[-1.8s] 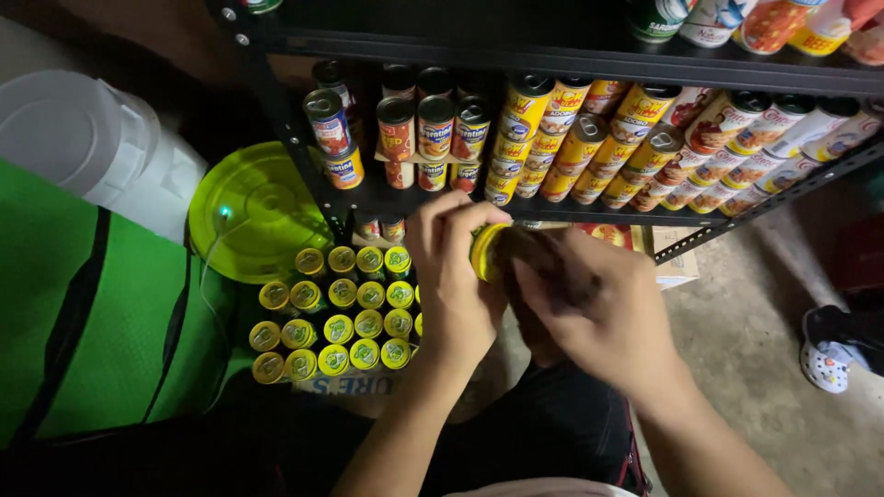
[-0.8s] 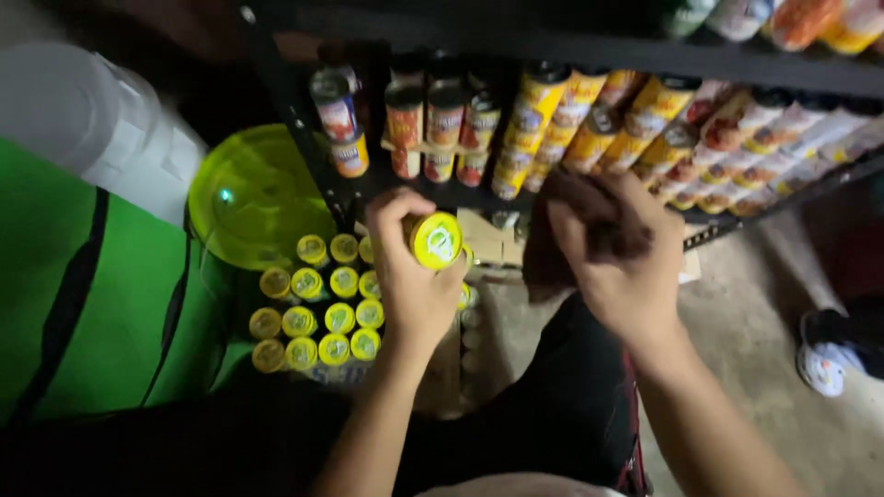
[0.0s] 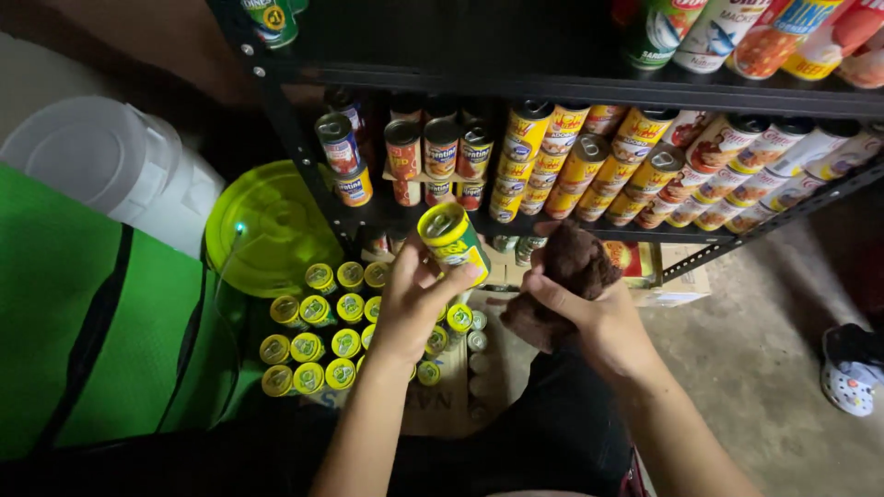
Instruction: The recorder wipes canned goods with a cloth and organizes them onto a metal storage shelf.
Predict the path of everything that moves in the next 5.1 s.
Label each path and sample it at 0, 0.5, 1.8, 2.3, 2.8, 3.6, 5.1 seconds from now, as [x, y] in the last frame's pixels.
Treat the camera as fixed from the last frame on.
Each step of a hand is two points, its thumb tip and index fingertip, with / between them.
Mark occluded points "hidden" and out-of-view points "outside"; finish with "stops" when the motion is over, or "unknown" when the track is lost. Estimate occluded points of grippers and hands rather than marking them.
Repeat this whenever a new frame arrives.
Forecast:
green and yellow Mega sardine can: [453, 244] [451, 251] outside outside outside outside hidden
dark brown cloth: [564, 280] [551, 288] outside outside outside outside hidden
left hand: [476, 267]/[458, 219] [438, 271]/[454, 235] outside outside outside outside [455, 1]/outside
right hand: [529, 275]/[538, 258] [512, 277]/[522, 278] outside outside outside outside outside

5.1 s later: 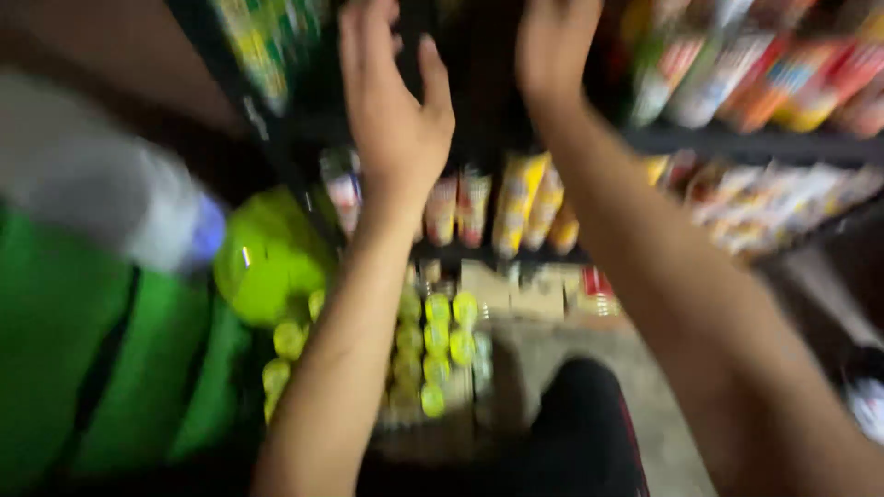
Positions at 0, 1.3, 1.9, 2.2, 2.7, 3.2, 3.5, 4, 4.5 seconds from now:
dark brown cloth: hidden [462, 438] [512, 424] [522, 360] [482, 325] [465, 307] [455, 338] [458, 362] [452, 359]
green and yellow Mega sardine can: hidden hidden [457, 427] [441, 383] [469, 300] [464, 325] [432, 282] [445, 305] [440, 341]
left hand: [428, 58]/outside [461, 462]/[448, 439] [465, 441]/[447, 406] [417, 362]/[445, 348] [453, 277]/[486, 293] [435, 287]/[453, 275] [396, 279]/[449, 291] [419, 305]/[433, 294] [421, 316]/[449, 312]
right hand: [531, 15]/outside [450, 447]/[443, 410] [500, 416]/[492, 413] [512, 335]/[522, 353] [478, 349]/[474, 307] [475, 333]/[465, 290] [446, 381]/[430, 342] [461, 392]/[437, 360] [453, 386]/[444, 348]

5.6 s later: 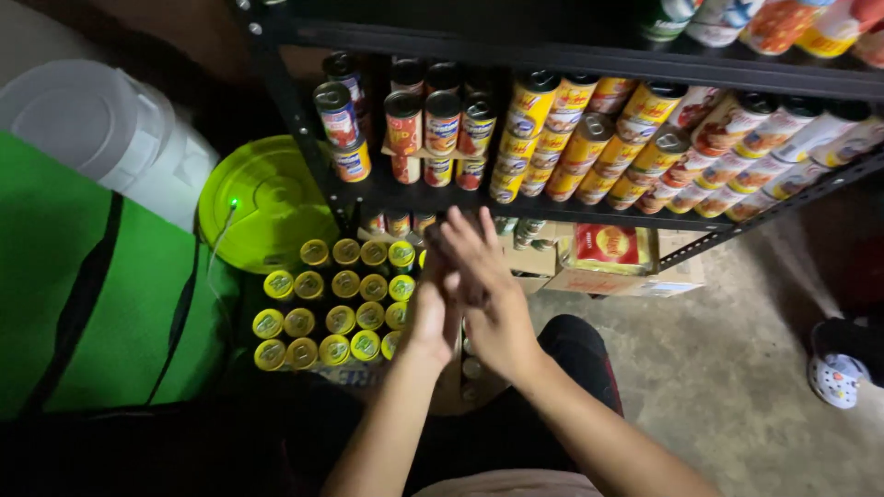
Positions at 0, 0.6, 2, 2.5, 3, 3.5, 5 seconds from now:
dark brown cloth: [442, 248] [452, 263] [487, 250] [499, 284] [512, 285] [519, 276] [509, 271]
green and yellow Mega sardine can: hidden [441, 228] [468, 262] [436, 234] [461, 233] [459, 227] [448, 252]
left hand: [436, 256]/[444, 241] [419, 223]/[432, 220] [446, 231]/[478, 233] [399, 214]/[430, 217] [450, 226]/[473, 223] [462, 221]/[470, 216] [477, 233]/[492, 207]
right hand: [448, 275]/[439, 227] [460, 310]/[446, 253] [488, 271]/[471, 227] [511, 268]/[504, 248] [487, 278]/[492, 258] [492, 271]/[504, 248] [478, 251]/[490, 245]

